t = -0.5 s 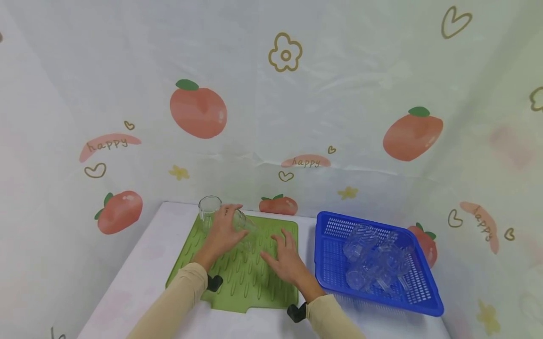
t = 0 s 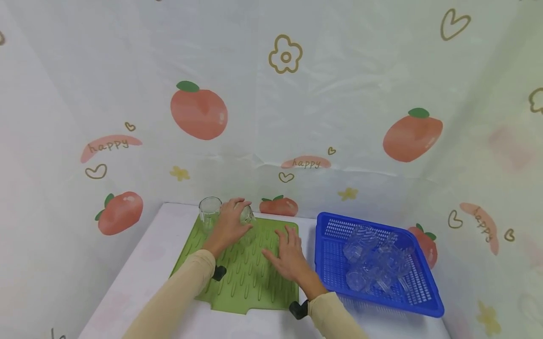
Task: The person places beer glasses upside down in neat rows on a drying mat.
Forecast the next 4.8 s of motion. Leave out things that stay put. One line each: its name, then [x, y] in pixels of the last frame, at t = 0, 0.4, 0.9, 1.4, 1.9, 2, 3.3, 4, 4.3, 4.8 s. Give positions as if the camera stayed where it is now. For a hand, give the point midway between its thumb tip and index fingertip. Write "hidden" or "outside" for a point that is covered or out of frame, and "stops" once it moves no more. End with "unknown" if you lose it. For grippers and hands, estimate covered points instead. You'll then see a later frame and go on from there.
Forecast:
left hand: [248, 215] [251, 215] [254, 216] [256, 215] [255, 214] [253, 214] [224, 219] [205, 227] [202, 231] [202, 241]
right hand: [267, 241] [271, 241] [276, 236] [284, 234] [292, 233] [294, 233] [333, 226] [347, 226] stops

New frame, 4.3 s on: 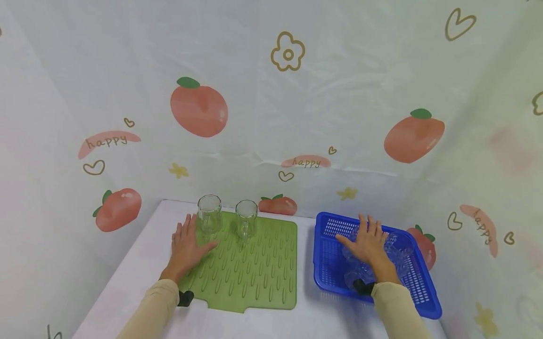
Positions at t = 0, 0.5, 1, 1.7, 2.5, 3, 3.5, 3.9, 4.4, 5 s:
clear glass beer mug: [352, 251] [352, 251] [352, 251] [350, 247] [349, 244] [344, 234] [334, 225] [322, 220] [310, 220] [295, 219]
left hand: [201, 229] [201, 240] [202, 249] [201, 250] unknown
right hand: [348, 226] [349, 225] [350, 229] [354, 232] [352, 230] [350, 221] [345, 215] [339, 213] [330, 214] [318, 214]

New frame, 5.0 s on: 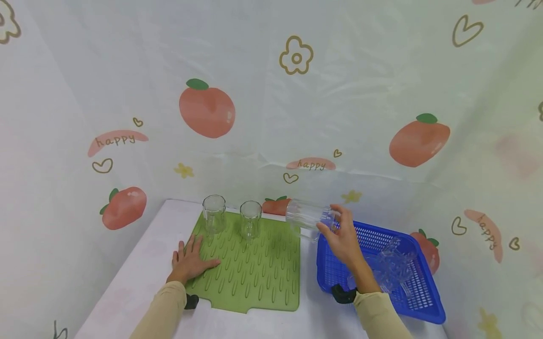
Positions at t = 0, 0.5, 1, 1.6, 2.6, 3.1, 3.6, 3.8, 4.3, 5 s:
clear glass beer mug: [311, 216] [299, 221] [287, 228] [275, 233] [266, 239] stops
left hand: [206, 250] [205, 250] [206, 250] [197, 234] [228, 215] [245, 220] [248, 220] [250, 219] [256, 226] [261, 227]
right hand: [323, 216] [313, 219] [300, 225] [288, 229] [276, 235] [277, 236] [275, 236] [276, 236] [275, 240] [280, 240]

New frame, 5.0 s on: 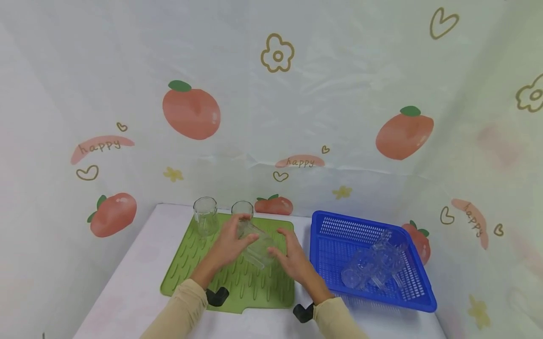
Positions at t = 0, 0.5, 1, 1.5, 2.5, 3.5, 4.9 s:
clear glass beer mug: [256, 241] [257, 239] [264, 235] [269, 229] [275, 221] stops
left hand: [251, 226] [258, 228] [270, 226] [278, 222] [284, 217] [283, 215] [271, 214]
right hand: [271, 239] [281, 236] [294, 233] [309, 233] [337, 237] [352, 247] [355, 258]

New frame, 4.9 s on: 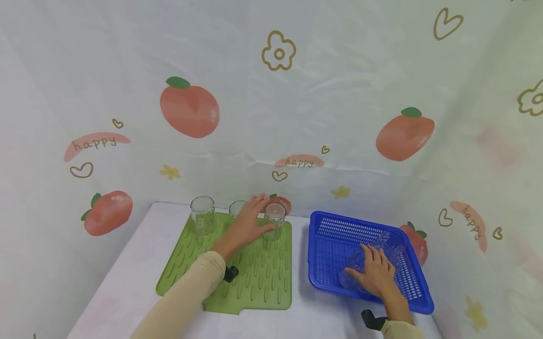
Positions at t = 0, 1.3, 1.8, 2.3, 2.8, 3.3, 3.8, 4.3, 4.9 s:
clear glass beer mug: [355, 270] [355, 270] [357, 269] [357, 262] [358, 255] [352, 251] [343, 241] [330, 234] [310, 230]
left hand: [270, 214] [198, 241] [192, 258] [194, 263] stops
right hand: [353, 259] [355, 259] [357, 257] [361, 252] [363, 247] [359, 244] [354, 235] [344, 229] [325, 225]

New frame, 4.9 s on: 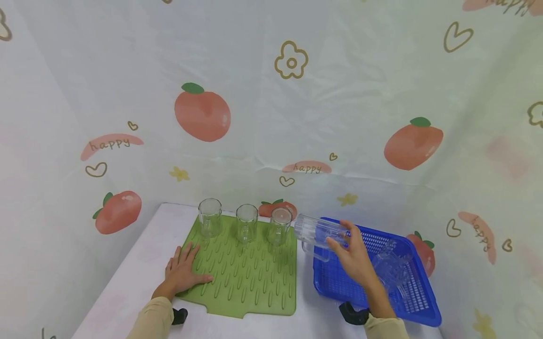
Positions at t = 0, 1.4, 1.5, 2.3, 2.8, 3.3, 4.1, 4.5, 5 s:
clear glass beer mug: [322, 233] [278, 239] [276, 239] [256, 248] [246, 252] [236, 253] [232, 253] [227, 256] [224, 255]
left hand: [201, 264] [201, 264] [201, 264] [202, 264] [201, 265] [201, 265] [191, 254] [183, 240] [198, 235]
right hand: [332, 230] [293, 237] [290, 237] [269, 244] [259, 247] [250, 248] [244, 248] [240, 250] [236, 251]

